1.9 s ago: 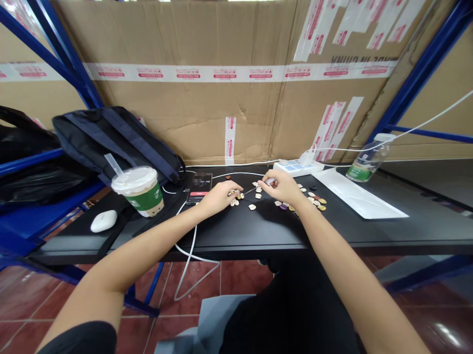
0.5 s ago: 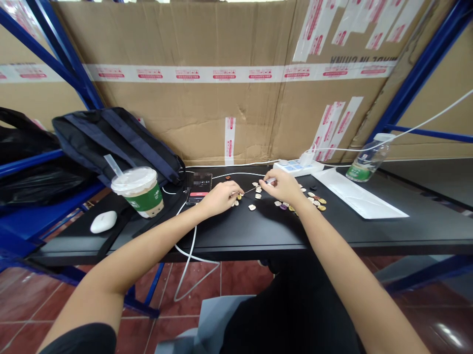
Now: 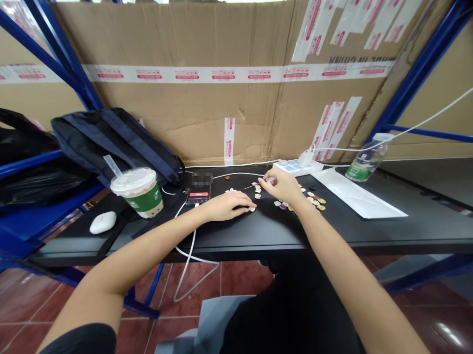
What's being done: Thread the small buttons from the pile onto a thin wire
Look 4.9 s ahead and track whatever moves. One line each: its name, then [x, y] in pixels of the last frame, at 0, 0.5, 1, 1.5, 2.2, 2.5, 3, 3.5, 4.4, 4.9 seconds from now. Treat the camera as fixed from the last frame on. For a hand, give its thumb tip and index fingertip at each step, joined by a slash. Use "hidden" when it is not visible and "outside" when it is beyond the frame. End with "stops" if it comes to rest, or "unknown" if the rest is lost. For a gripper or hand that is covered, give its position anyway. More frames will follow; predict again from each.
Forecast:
thin wire tool with blue handle: [256, 185] [256, 184] [256, 183] [261, 177] [260, 178] [259, 179] [257, 183] stops
small white button: [252, 208] [251, 210] [250, 209] [243, 193] [246, 199] [248, 208] [246, 208] [239, 196] [234, 190] [233, 189]
left hand: [249, 210]/[259, 210] [252, 213]/[256, 212] [251, 212]/[253, 211] [244, 195]/[247, 192] [246, 198]/[251, 198] [248, 206]/[256, 209] [248, 210]/[250, 209] [241, 198]/[247, 196] [234, 194]/[239, 186] [233, 194]/[239, 187]
right hand: [260, 180]/[265, 183] [260, 180]/[265, 183] [260, 179]/[265, 183] [261, 177]/[265, 178] [262, 180]/[259, 179] [262, 181]/[259, 180] [261, 184]/[257, 183] [263, 187]/[259, 185] [259, 188]/[259, 188] [255, 189]/[254, 187]

